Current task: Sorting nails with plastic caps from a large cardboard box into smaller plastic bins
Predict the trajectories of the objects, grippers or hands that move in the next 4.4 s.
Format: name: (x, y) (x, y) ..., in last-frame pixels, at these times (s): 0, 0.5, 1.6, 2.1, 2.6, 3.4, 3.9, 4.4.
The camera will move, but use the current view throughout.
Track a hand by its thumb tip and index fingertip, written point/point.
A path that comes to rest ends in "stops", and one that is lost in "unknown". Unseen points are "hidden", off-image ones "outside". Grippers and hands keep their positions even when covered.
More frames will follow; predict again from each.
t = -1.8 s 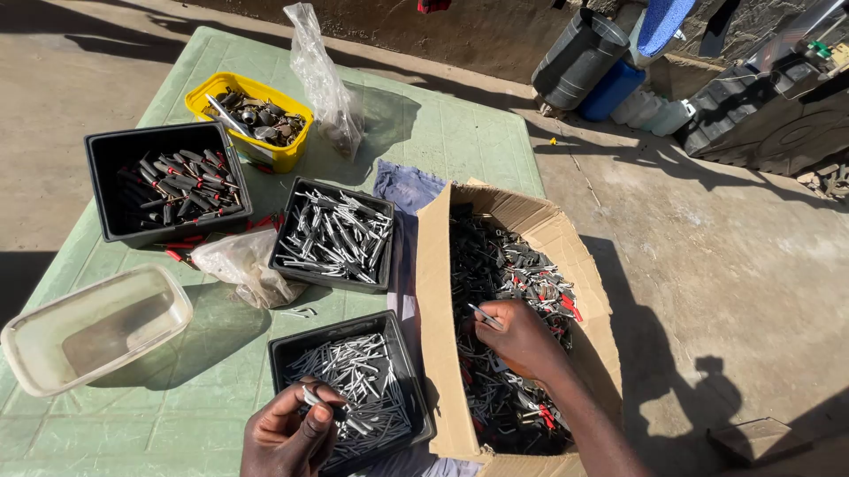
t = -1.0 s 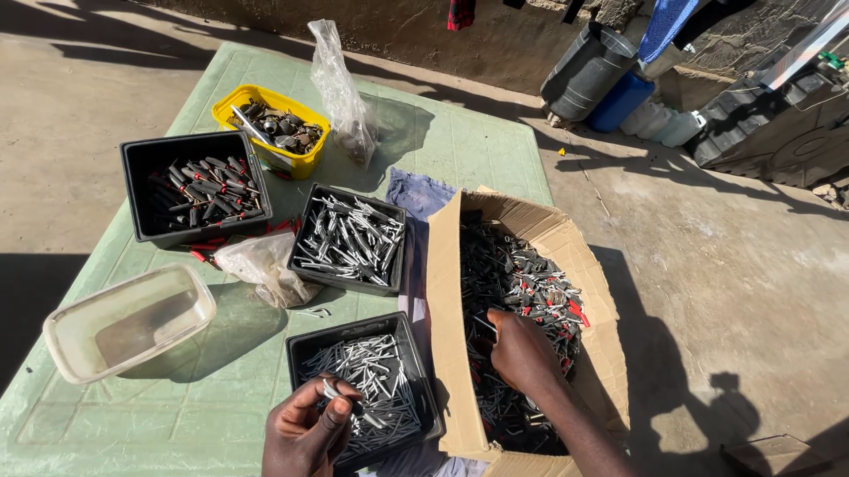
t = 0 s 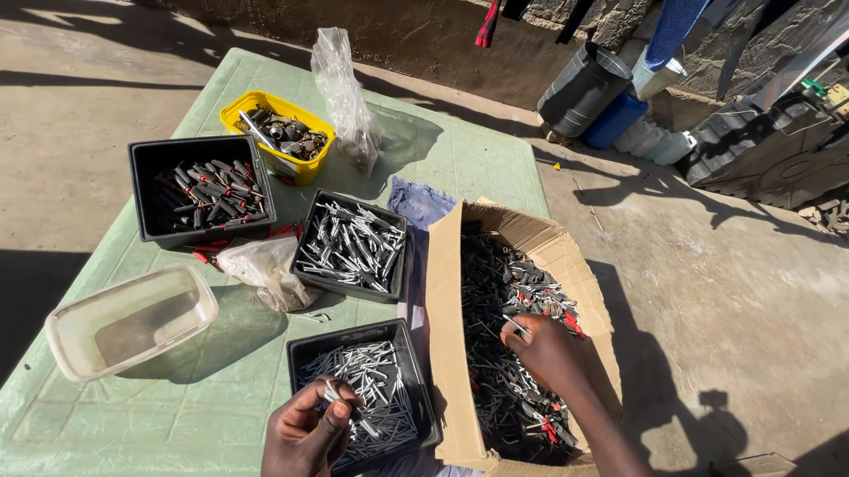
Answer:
small bunch of silver nails: (515, 325) (525, 332) hidden hidden hidden (548, 321) (529, 330) (546, 322)
right hand: (512, 336)/(506, 342) (513, 347)/(524, 351) (564, 382)/(548, 375) (606, 385)/(597, 384) (591, 366)/(575, 370) (554, 336)/(552, 340) (526, 337)/(521, 319) (532, 327)/(543, 336)

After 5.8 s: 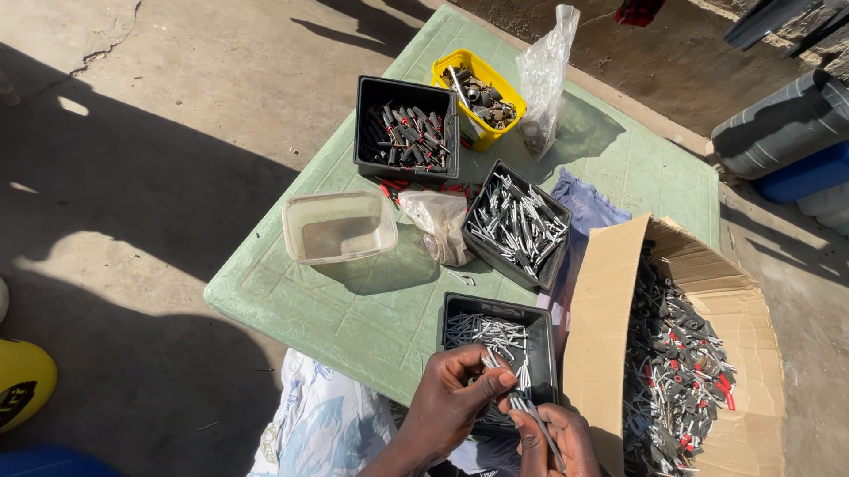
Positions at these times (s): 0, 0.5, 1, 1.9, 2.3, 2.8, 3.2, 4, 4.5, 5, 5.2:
small bunch of silver nails: (537, 421) (522, 416) (568, 425) (572, 412) (524, 411) hidden hidden hidden hidden hidden hidden
left hand: (516, 374)/(508, 385) (511, 370)/(503, 380) (504, 374)/(517, 384) (503, 367)/(496, 375) (507, 371)/(505, 380) (510, 373)/(498, 387) (502, 372)/(487, 382) (482, 358)/(500, 361) (460, 366)/(477, 323) (485, 368)/(498, 347) (480, 374)/(505, 351)
right hand: (517, 414)/(533, 407) (502, 410)/(515, 396) (560, 419)/(545, 393) (556, 422)/(546, 420) (502, 411)/(517, 387) (499, 400)/(508, 389) (508, 403)/(495, 388) (548, 210)/(553, 212) (655, 364)/(629, 356) outside/(675, 450) (769, 429)/(735, 409)

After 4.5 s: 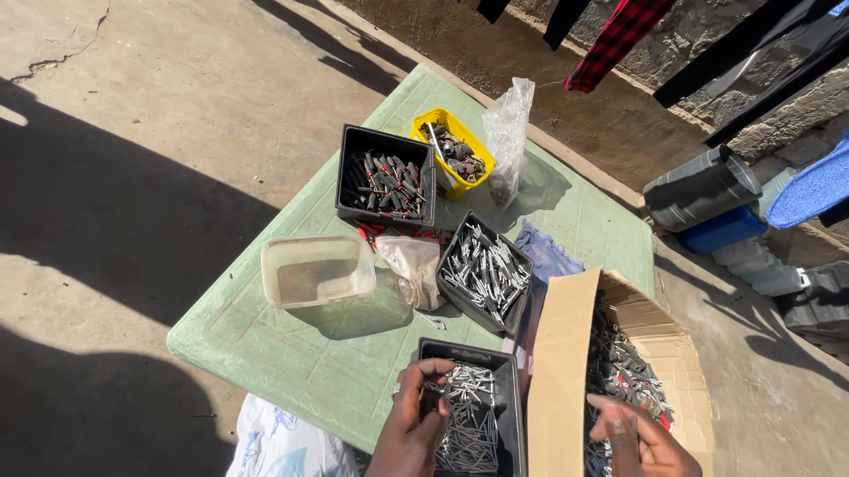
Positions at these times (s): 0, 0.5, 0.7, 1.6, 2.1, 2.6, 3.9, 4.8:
few long silver nails: hidden hidden hidden hidden hidden hidden (715, 476) outside
left hand: (438, 415)/(453, 371) (460, 416)/(473, 395) (455, 423)/(479, 399) (454, 425)/(483, 408) (456, 423)/(483, 410) (455, 427)/(481, 410) (459, 428)/(465, 415) (458, 433)/(461, 421)
right hand: (613, 411)/(590, 403) outside (707, 471)/(679, 452) outside outside outside (712, 475)/(702, 469) outside

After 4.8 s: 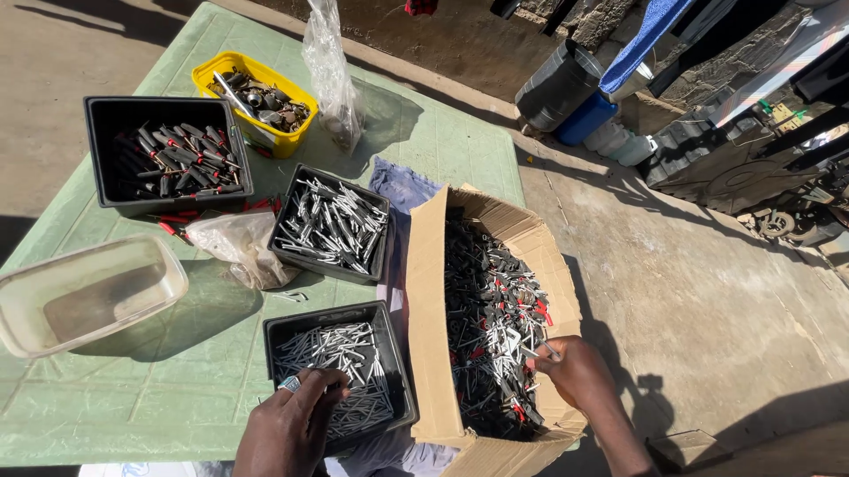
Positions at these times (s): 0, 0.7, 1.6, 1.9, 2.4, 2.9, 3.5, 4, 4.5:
nail with black plastic cap: hidden (367, 407) (326, 389) (351, 400) (337, 396) (340, 396) (340, 400) (344, 405) (354, 437)
few long silver nails: (539, 354) (406, 430) (399, 431) (382, 416) (391, 411) (401, 425) (399, 430) (383, 439) (397, 423)
left hand: (340, 394)/(342, 381) (341, 395)/(354, 393) (324, 379)/(327, 372) (344, 391)/(355, 383) (320, 370)/(341, 373) (326, 372)/(341, 377) (329, 375)/(342, 380) (334, 379)/(331, 394) (365, 415)/(357, 434)
right hand: (529, 359)/(534, 366) (398, 436)/(401, 464) (378, 435)/(377, 454) (367, 420)/(364, 408) (384, 420)/(376, 421) (381, 430)/(381, 427) (374, 425)/(372, 413) (351, 437)/(361, 398) (337, 471)/(353, 365)

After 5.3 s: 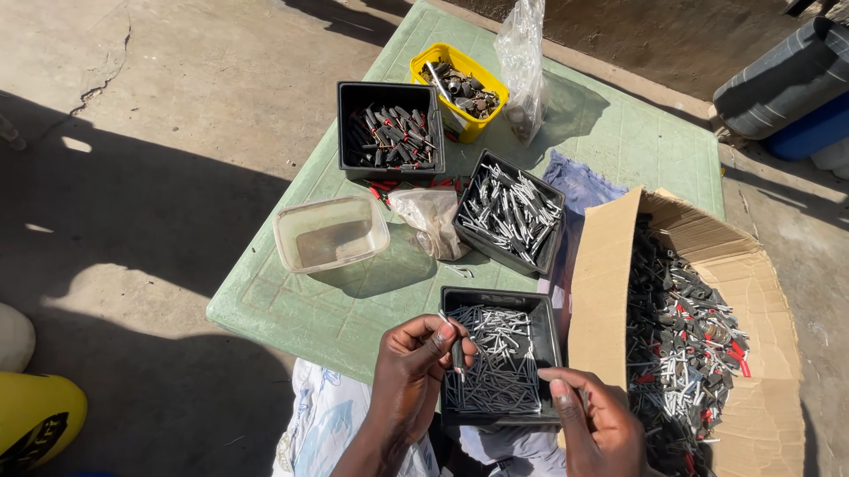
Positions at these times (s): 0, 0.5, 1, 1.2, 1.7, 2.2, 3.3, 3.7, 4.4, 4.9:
nail with black plastic cap: (456, 351) (465, 352) (467, 353) (464, 351) (457, 344) (458, 346) (471, 342) stops
few long silver nails: (584, 401) (566, 376) (550, 355) (575, 354) (548, 351) (520, 362) (650, 387) (707, 398) hidden hidden
left hand: (456, 327)/(459, 341) (465, 326)/(469, 342) (465, 327)/(470, 345) (465, 327)/(469, 343) (455, 321)/(462, 332) (453, 324)/(460, 332) (472, 345)/(475, 347) stops
right hand: (552, 385)/(539, 376) (509, 395)/(523, 357) (523, 347)/(523, 359) (551, 346)/(531, 345) (535, 353)/(529, 342) (507, 373)/(517, 353) (664, 399)/(652, 380) (683, 396)/(684, 399) (657, 381)/(659, 346) (724, 405)/(699, 377)

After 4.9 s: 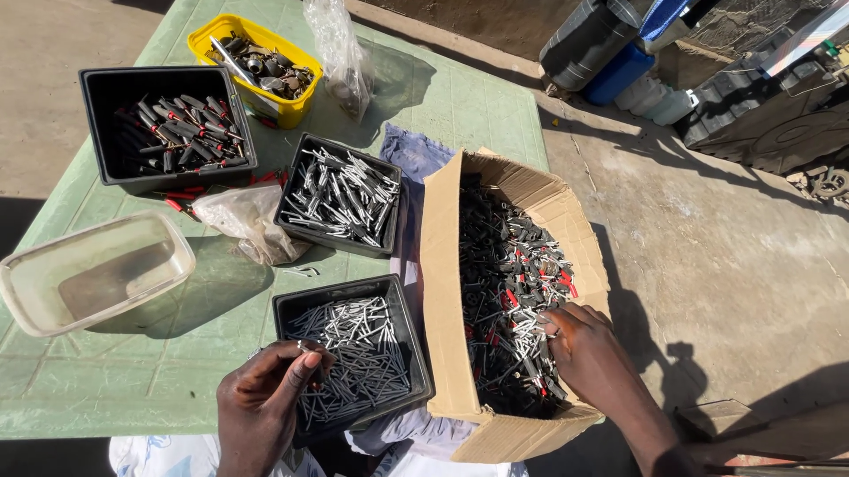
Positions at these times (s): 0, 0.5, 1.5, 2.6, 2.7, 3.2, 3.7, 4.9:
right hand: (558, 336)/(537, 317) (547, 363)/(537, 370) (546, 353)/(537, 348) (540, 323)/(554, 334) (542, 340)/(549, 351) (543, 346)/(556, 357) (571, 342)/(572, 354) (556, 338)/(565, 347)

